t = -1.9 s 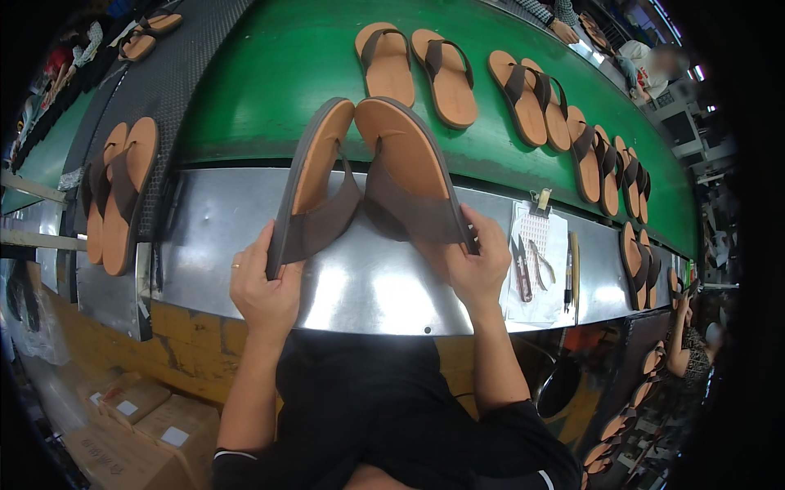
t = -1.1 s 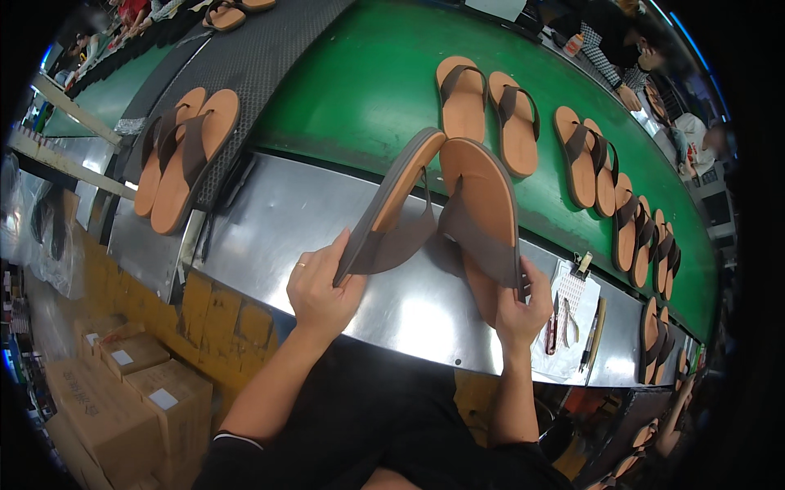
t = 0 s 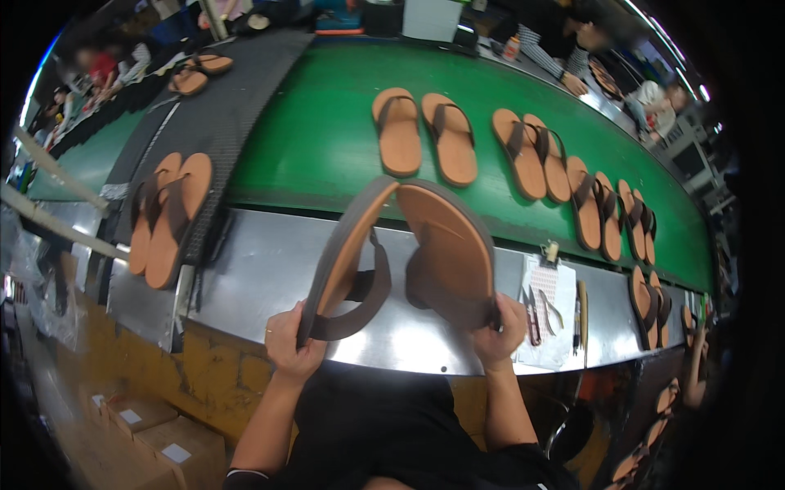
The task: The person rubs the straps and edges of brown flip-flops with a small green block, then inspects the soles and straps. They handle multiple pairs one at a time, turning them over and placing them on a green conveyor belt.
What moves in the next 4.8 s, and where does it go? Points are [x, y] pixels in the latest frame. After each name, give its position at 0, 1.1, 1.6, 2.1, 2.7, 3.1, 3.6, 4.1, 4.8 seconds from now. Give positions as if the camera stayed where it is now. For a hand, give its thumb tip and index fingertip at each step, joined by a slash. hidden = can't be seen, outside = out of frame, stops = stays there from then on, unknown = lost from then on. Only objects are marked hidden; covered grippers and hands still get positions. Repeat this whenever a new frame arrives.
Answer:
tan flip-flop with brown straps (left foot): [347, 263] [322, 252] [333, 281] [346, 271] [323, 291] [322, 286] [329, 287] [338, 286] [379, 298]
tan flip-flop with brown straps (right foot): [449, 255] [422, 257] [414, 273] [428, 264] [421, 281] [421, 284] [423, 280] [420, 282] [422, 298]
left hand: [318, 321]/[298, 302] [272, 304]/[319, 279] [286, 281]/[326, 267] [296, 277]/[337, 258] [336, 324]/[362, 339] [344, 327]/[356, 347] [329, 321]/[362, 343] [346, 320]/[377, 337] [384, 334]/[393, 326]
right hand: [480, 305]/[498, 294] [485, 269]/[430, 257] [458, 253]/[415, 252] [472, 264]/[431, 256] [435, 308]/[401, 344] [431, 315]/[407, 352] [436, 307]/[402, 345] [416, 320]/[397, 348] [423, 325]/[389, 340]

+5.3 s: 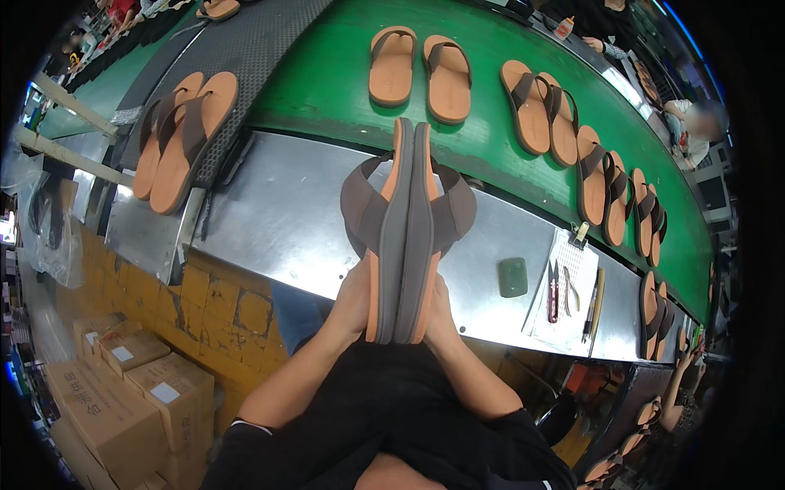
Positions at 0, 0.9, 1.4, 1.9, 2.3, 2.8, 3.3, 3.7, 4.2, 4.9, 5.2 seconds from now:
tan flip-flop with brown straps (left foot): [384, 230] [377, 223] [371, 213] [370, 218] [271, 200] [351, 229] [336, 230] [342, 233] [342, 246] [352, 259] [357, 259]
tan flip-flop with brown straps (right foot): [426, 233] [433, 229] [431, 220] [427, 224] [375, 223] [391, 221] [374, 225] [381, 227] [445, 232] [460, 245] [456, 248]
left hand: [380, 251]/[395, 258] [392, 289]/[399, 263] [347, 256]/[375, 249] [348, 263]/[368, 249] [240, 222]/[257, 216] [341, 254]/[359, 245] [334, 269]/[353, 255] [343, 268]/[360, 255] [342, 280]/[383, 274] [340, 300]/[404, 298] [342, 297]/[403, 292]
right hand: [432, 253]/[390, 274] [423, 279]/[404, 274] [443, 262]/[411, 263] [444, 267]/[415, 269] [402, 247]/[399, 271] [382, 252]/[369, 245] [390, 244]/[375, 270] [397, 248]/[379, 263] [454, 254]/[412, 265] [457, 280]/[424, 295] [453, 283]/[423, 288]

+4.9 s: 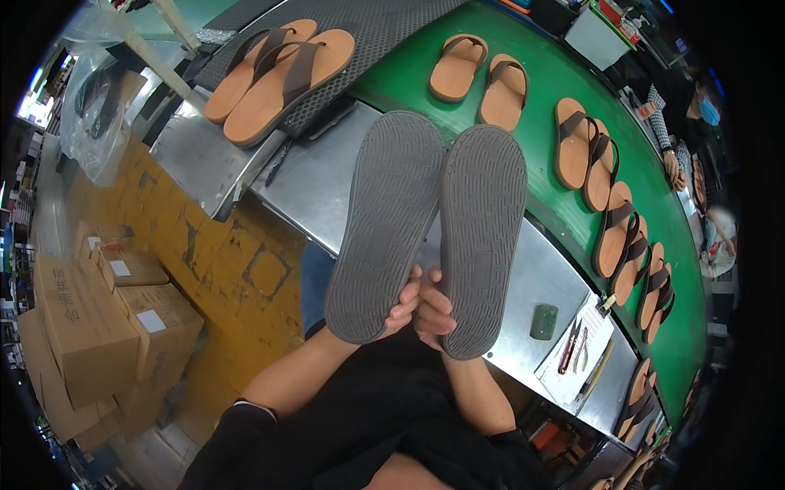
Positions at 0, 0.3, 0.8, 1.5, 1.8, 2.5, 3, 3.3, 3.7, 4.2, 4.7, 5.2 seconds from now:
tan flip-flop with brown straps (left foot): [384, 224] [387, 227] [408, 215] [357, 167] [335, 152] stops
tan flip-flop with brown straps (right foot): [481, 239] [477, 242] [452, 226] [426, 202] [394, 188] stops
tan flip-flop with brown straps (left foot): [457, 67] [457, 67] [457, 67] [457, 67] [457, 67] [457, 67] [517, 163] [488, 254] [480, 266] [493, 226] [503, 224] [521, 234]
tan flip-flop with brown straps (right foot): [504, 92] [504, 92] [504, 92] [504, 92] [504, 92] [504, 92] [566, 198] [534, 294] [524, 295] [554, 261] [558, 261] [557, 267]
left hand: [362, 255]/[419, 271] [364, 254]/[418, 267] [386, 237]/[405, 234] [314, 175]/[314, 179] [421, 220]/[419, 210] [475, 245]/[463, 237] [462, 211]/[461, 191] [462, 229]/[453, 203] [454, 270]/[449, 241] [447, 277]/[442, 227] [447, 263]/[459, 220] [469, 277]/[488, 232]
right hand: [468, 273]/[437, 274] [463, 275]/[437, 268] [433, 258]/[427, 244] [429, 242]/[431, 227] [431, 227]/[427, 214] [477, 67]/[495, 71] [550, 192]/[555, 203] [531, 312]/[545, 302] [535, 319]/[546, 302] [544, 313]/[566, 290] [553, 324]/[585, 298] [557, 327]/[578, 305]

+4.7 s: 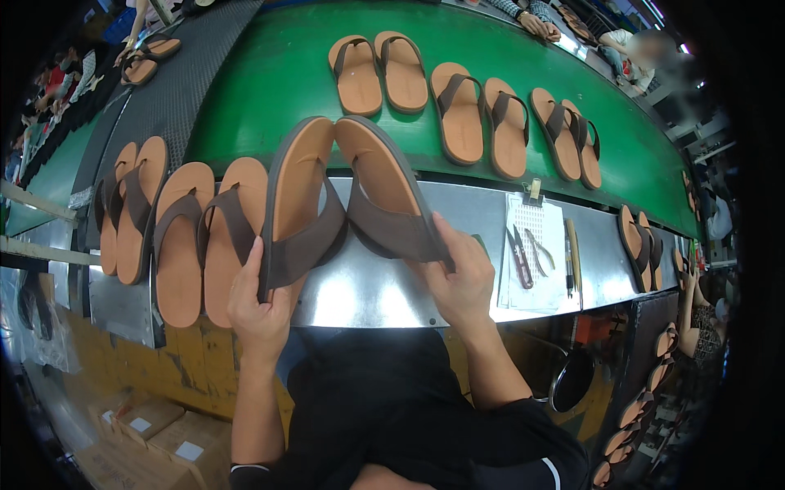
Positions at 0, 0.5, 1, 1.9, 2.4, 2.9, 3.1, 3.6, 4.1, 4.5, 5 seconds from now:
tan flip-flop with brown straps (left foot): [298, 214] [316, 211] [328, 253] [306, 247] [292, 220] [320, 216] [315, 219] [311, 219] [308, 208] [310, 214] [314, 216]
tan flip-flop with brown straps (right foot): [390, 200] [408, 202] [384, 252] [421, 224] [422, 201] [414, 208] [406, 211] [400, 227] [390, 203] stops
left hand: [280, 276]/[259, 240] [301, 276]/[280, 233] [323, 278]/[348, 265] [283, 294]/[286, 265] [278, 286]/[238, 244] [268, 233]/[276, 205] [260, 232]/[278, 208] [262, 242]/[273, 214] [307, 261]/[263, 223] [324, 271]/[267, 234] [324, 269]/[273, 234]
right hand: [429, 257]/[437, 213] [443, 256]/[449, 221] [389, 272]/[369, 263] [435, 266]/[431, 240] [453, 254]/[471, 213] [460, 207]/[427, 187] [457, 203]/[416, 192] [433, 231]/[425, 206] [381, 280]/[391, 197] [397, 269]/[392, 210] [402, 261]/[390, 220]

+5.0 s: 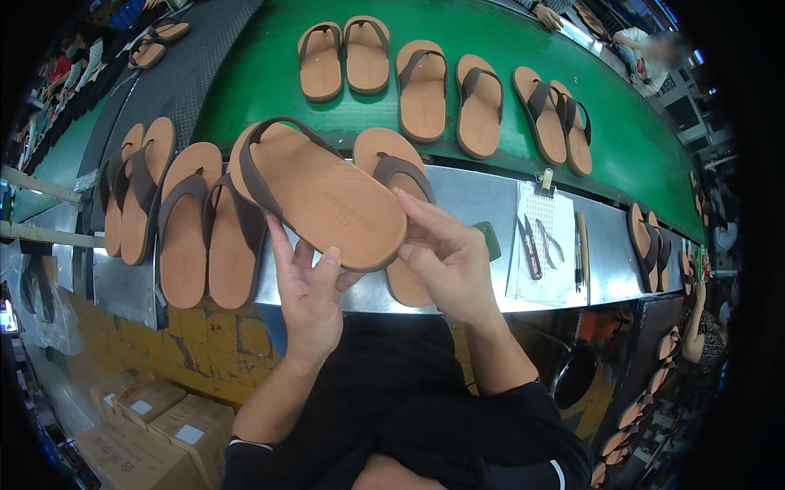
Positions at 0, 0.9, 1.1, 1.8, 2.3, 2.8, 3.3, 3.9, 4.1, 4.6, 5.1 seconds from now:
tan flip-flop with brown straps (left foot): [318, 194] [325, 199] [323, 199] [281, 211] [326, 225] [293, 227] [299, 230] [340, 229] [339, 228] [327, 227] [209, 248]
tan flip-flop with brown straps (right foot): [397, 181] [397, 181] [397, 181] [398, 210] [381, 217] [402, 210] [408, 210] [388, 221] [390, 219] [378, 219] [344, 219]
left hand: [327, 247]/[276, 212] [326, 250]/[283, 211] [329, 250]/[286, 212] [290, 246]/[318, 256] [342, 269]/[358, 256] [286, 265]/[353, 262] [289, 270]/[356, 281] [341, 265]/[355, 254] [346, 269]/[355, 255] [349, 278]/[354, 262] [229, 284]/[239, 276]
right hand: [407, 240]/[395, 199] [400, 252]/[393, 207] [401, 242]/[395, 204] [426, 219]/[420, 216] [385, 242]/[367, 233] [430, 239]/[366, 241] [436, 241]/[374, 254] [388, 246]/[368, 251] [387, 247]/[369, 246] [383, 251]/[371, 245] [377, 249]/[386, 225]

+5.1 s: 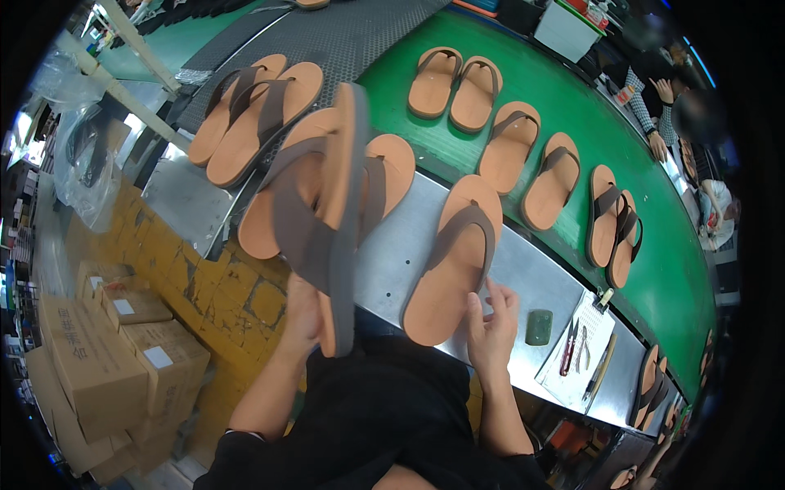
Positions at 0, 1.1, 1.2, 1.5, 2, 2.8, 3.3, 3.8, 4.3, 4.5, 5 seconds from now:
tan flip-flop with brown straps (right foot): [378, 190] [473, 234] [469, 239] [408, 249] [417, 237] [507, 303] stops
tan flip-flop with brown straps (left foot): [325, 220] [382, 219] [379, 224] [323, 241] [327, 232] [454, 275] stops
tan flip-flop with brown straps (right foot): [455, 257] [385, 236] [383, 235] [365, 230] stops
pair of tan flip-flops with brown straps: [530, 164] [530, 164] [530, 164] [530, 164] [530, 164] [530, 164] [538, 149] [682, 287] [669, 294] stops
pair of tan flip-flops with brown straps: [455, 88] [455, 88] [455, 88] [455, 88] [455, 88] [455, 88] [455, 88] [455, 88] [455, 88] [424, 65] [595, 118]
left hand: [323, 262]/[333, 258] [322, 251]/[349, 214] [321, 249]/[355, 213] [311, 237]/[354, 209] [314, 223]/[364, 202] [433, 268]/[433, 244] [415, 255]/[419, 242] [428, 261]/[428, 247] [433, 267]/[431, 254] [431, 268]/[431, 255] [419, 259]/[423, 251]
right hand: [469, 297]/[483, 279] [499, 266]/[522, 231] [497, 270]/[520, 234] [470, 277]/[483, 241] [408, 290]/[403, 262] [545, 223]/[552, 212] [535, 139]/[547, 137] [693, 289]/[698, 293] [451, 92]/[468, 88] [413, 70]/[437, 73] [604, 134]/[608, 122]

